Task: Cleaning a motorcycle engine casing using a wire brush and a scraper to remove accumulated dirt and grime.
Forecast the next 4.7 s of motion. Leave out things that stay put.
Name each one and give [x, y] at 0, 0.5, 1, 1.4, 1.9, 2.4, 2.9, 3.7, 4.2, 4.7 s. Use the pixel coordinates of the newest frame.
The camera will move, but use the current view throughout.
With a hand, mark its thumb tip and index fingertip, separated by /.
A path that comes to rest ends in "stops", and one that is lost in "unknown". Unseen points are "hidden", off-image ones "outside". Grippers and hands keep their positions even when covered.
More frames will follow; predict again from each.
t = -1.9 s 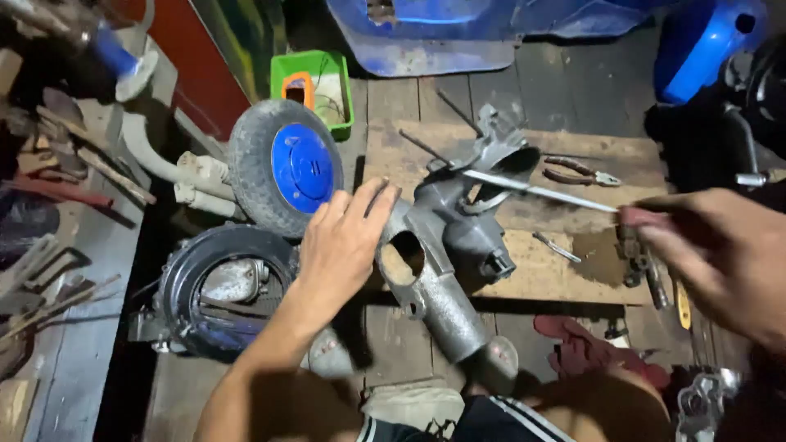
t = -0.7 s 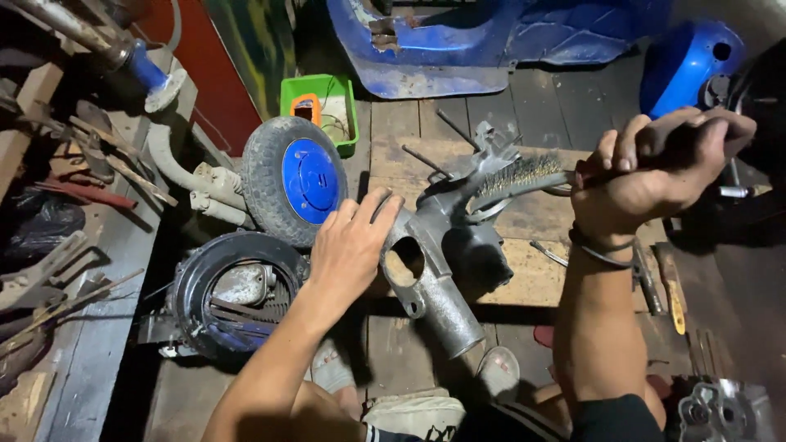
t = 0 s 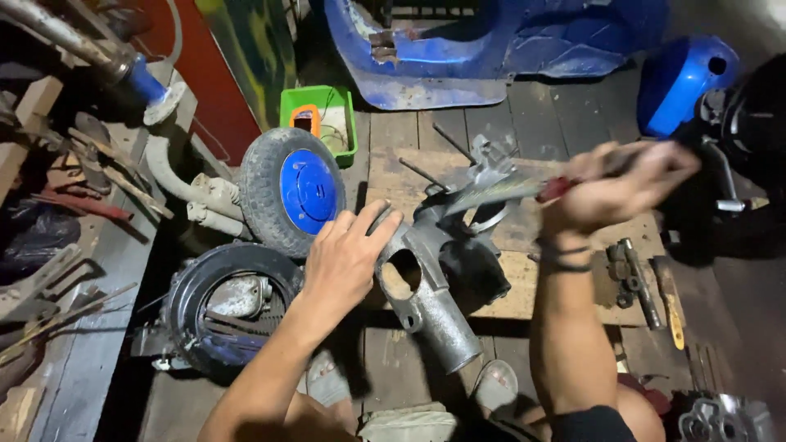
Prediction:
grey metal engine casing: [436, 243] [437, 246] [437, 245] [440, 244] [443, 237] [445, 240] [441, 235] [440, 235] [435, 236] [455, 231]
red-handled wire brush: [545, 189] [499, 201] [524, 202] [526, 196] [528, 195] [545, 190] [541, 183] [507, 191] [472, 208] [529, 186]
left hand: [350, 246]/[393, 213] [363, 245]/[396, 217] [346, 246]/[391, 214] [349, 246]/[394, 212] [348, 246]/[392, 207] [355, 244]/[399, 212] [359, 237]/[403, 209] [362, 238]/[403, 210] [360, 233]/[400, 209] [366, 238]/[409, 203]
right hand: [664, 153]/[642, 153] [585, 171]/[595, 172] [621, 189]/[651, 186] [625, 182]/[613, 175] [620, 185]/[655, 175] [659, 174]/[652, 169] [622, 175]/[618, 170] [573, 180]/[573, 184] [562, 212]/[579, 192] [577, 199]/[616, 178]

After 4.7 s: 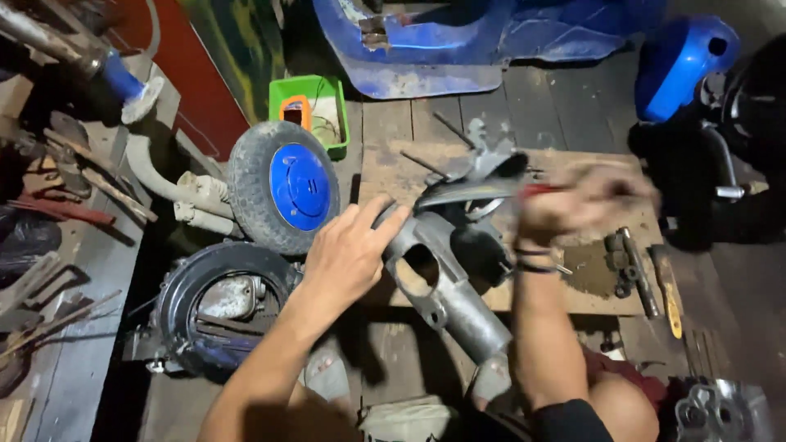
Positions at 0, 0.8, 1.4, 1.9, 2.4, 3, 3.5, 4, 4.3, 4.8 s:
red-handled wire brush: [523, 190] [552, 179] [526, 182] [506, 188] [571, 159] [537, 181] [529, 180] [486, 188] [480, 192] [506, 182]
left hand: [357, 247]/[400, 211] [373, 254]/[408, 216] [376, 256]/[407, 217] [374, 255]/[407, 217] [374, 255]/[410, 216] [377, 259]/[408, 219] stops
right hand: [573, 203]/[613, 182] [643, 159]/[633, 160] [604, 147]/[608, 147] [611, 137]/[618, 136] [683, 119]/[682, 120] [613, 148]/[614, 143] [524, 154]/[535, 162] [533, 149]/[548, 159] [537, 143]/[540, 155] [577, 133]/[572, 145]

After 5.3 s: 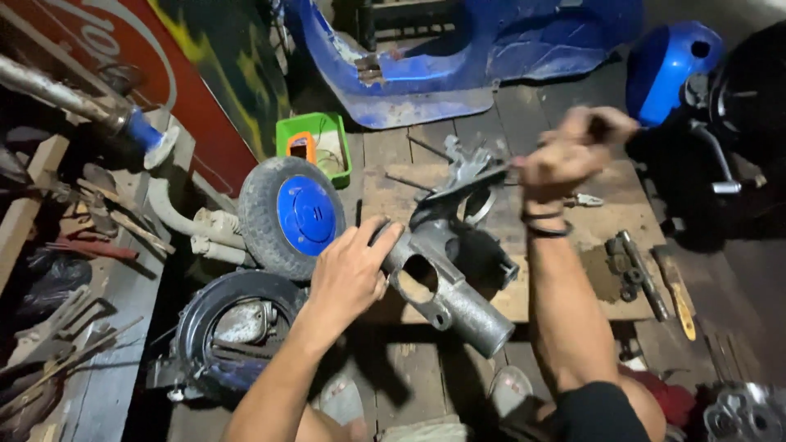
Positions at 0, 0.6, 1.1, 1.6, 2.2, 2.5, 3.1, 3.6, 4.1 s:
grey metal engine casing: [447, 244] [448, 241] [449, 243] [447, 246] [437, 244] [441, 244] [446, 240] [443, 255] [437, 288]
red-handled wire brush: [513, 163] [513, 164] [634, 187] [597, 204] [465, 207] [484, 207] [501, 190] [670, 164] [636, 242]
left hand: [375, 273]/[397, 230] [377, 272]/[397, 229] [367, 269]/[396, 227] [362, 266]/[393, 224] [376, 271]/[396, 230] [379, 267]/[398, 226] [380, 267]/[400, 222] [370, 276]/[395, 238] [380, 310]/[392, 301]
right hand: [549, 137]/[550, 144] [549, 116]/[566, 116] outside [718, 175]/[699, 182] [594, 181]/[579, 172] [568, 194]/[560, 186] [559, 165]/[556, 157] [769, 165]/[732, 170] [681, 204]/[697, 206]

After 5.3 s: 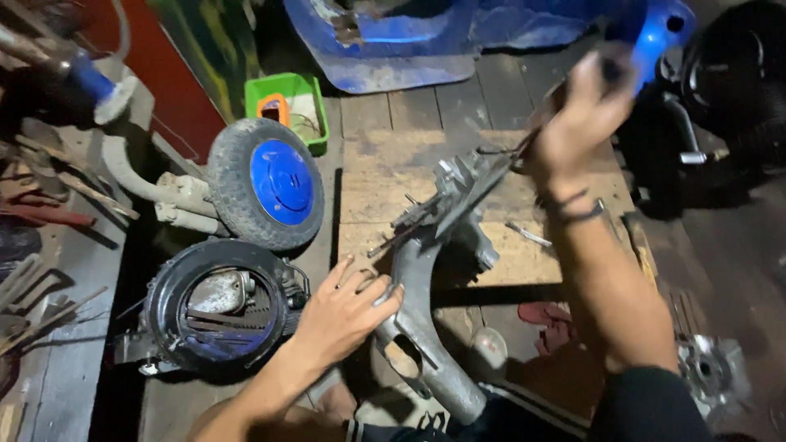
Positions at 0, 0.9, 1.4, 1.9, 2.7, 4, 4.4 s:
red-handled wire brush: [521, 151] [581, 138] [588, 133] [648, 143] [527, 156] [484, 186] [536, 149]
right hand: [594, 65]/[598, 58] [683, 54]/[687, 43] [680, 58]/[679, 50] outside/[735, 98] [601, 67]/[605, 61] [551, 111]/[559, 105] [615, 70]/[649, 56]

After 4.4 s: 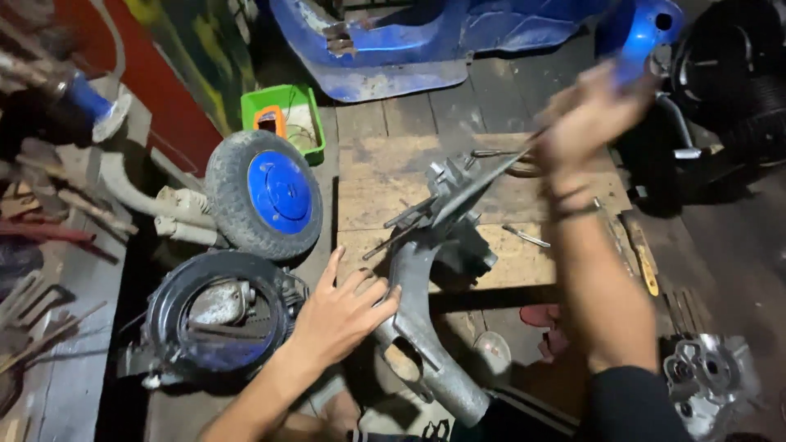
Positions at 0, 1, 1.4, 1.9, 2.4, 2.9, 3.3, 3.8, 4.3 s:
grey metal engine casing: [418, 265] [435, 231] [441, 213] [435, 219] [431, 249] [439, 209] [439, 213] [424, 245] [422, 243]
red-handled wire brush: [528, 150] [575, 213] [573, 213] [565, 222] [589, 229] [606, 211] [591, 213] [469, 158] [462, 153]
left hand: [374, 297]/[393, 291] [361, 259]/[389, 215] [362, 225]/[379, 185] [361, 237]/[376, 199] [366, 251]/[379, 231] [354, 223]/[379, 178] [367, 216]/[383, 186] [357, 241]/[382, 219] [358, 239]/[382, 216]
right hand: [601, 70]/[634, 55] [560, 187]/[565, 191] [551, 191]/[557, 185] [538, 210]/[541, 195] [607, 205]/[619, 170] [663, 183]/[697, 171] [651, 160]/[644, 163] [500, 64]/[496, 64] [488, 64]/[486, 64]

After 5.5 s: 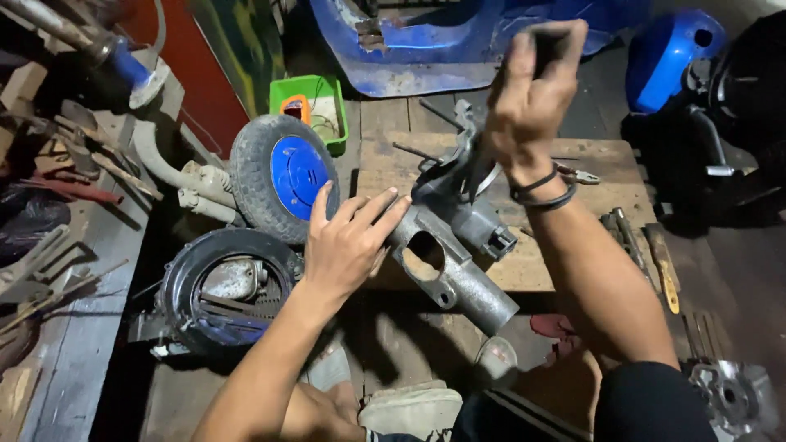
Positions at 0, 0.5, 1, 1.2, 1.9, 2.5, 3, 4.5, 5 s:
red-handled wire brush: [491, 133] [465, 156] [473, 159] [469, 145] [474, 141] [468, 152] [477, 131] [483, 141] [462, 164]
right hand: [512, 51]/[511, 51] [483, 62]/[480, 72] [466, 85]/[468, 94] [483, 60]/[486, 67] [485, 62]/[480, 87] [459, 83]/[462, 91] [487, 52]/[487, 57] [490, 56]/[487, 70] [456, 88]/[458, 97]

